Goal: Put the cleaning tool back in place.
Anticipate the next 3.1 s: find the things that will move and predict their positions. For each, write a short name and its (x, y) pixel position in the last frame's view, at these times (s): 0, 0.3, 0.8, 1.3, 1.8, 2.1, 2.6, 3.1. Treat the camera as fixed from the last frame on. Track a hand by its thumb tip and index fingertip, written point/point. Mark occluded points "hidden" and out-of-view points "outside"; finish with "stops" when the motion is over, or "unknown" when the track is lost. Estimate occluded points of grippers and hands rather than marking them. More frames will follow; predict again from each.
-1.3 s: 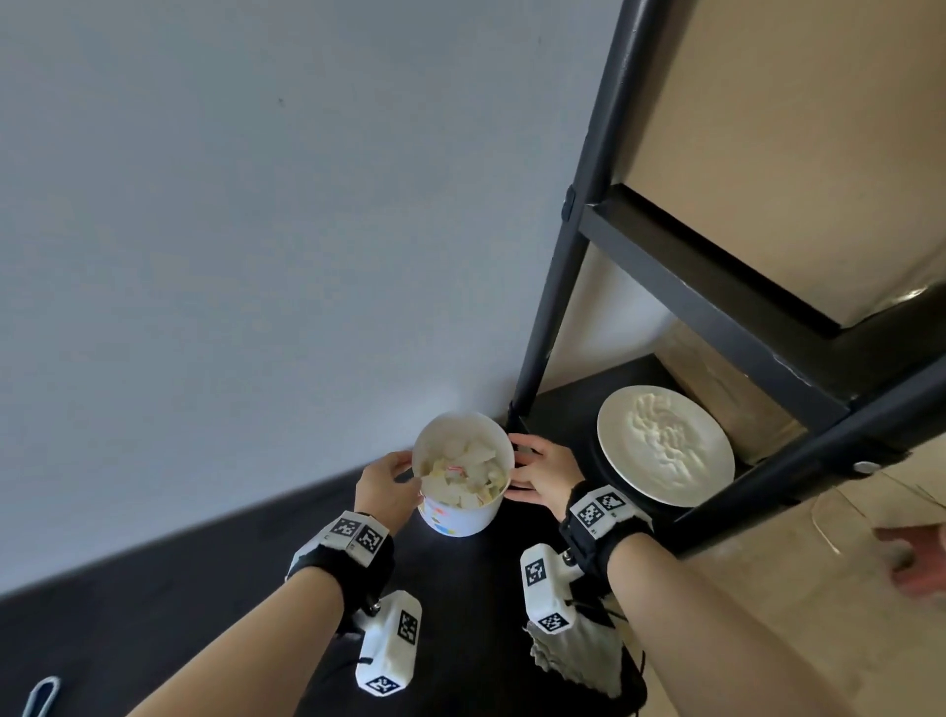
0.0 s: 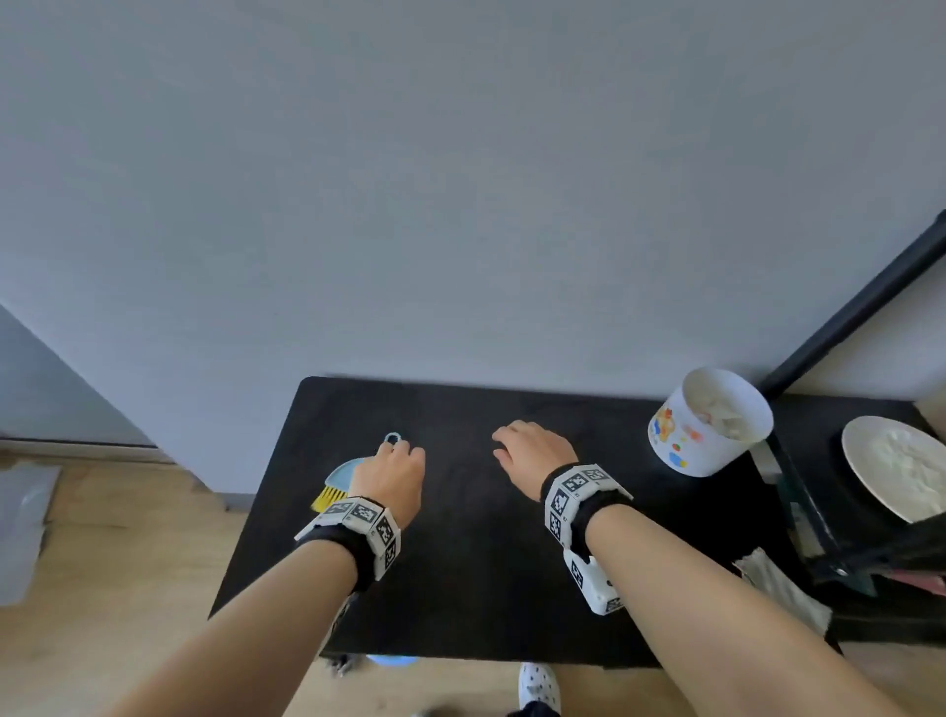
small blue hand brush with yellow bristles: (344, 479) (344, 479) (344, 479) (371, 492) (491, 492) (602, 517) (685, 530) (679, 524)
left hand: (408, 472)/(415, 459) (326, 510)/(334, 492) (333, 522)/(345, 488) (334, 522)/(350, 493) (452, 480)/(459, 472) (572, 501)/(576, 490) (666, 503)/(668, 499) (666, 489)/(664, 481)
right hand: (498, 442)/(496, 434) (413, 473)/(416, 463) (397, 501)/(405, 484) (400, 499)/(402, 486) (524, 498)/(523, 486) (648, 528)/(642, 516) (749, 555)/(739, 540) (749, 549)/(736, 538)

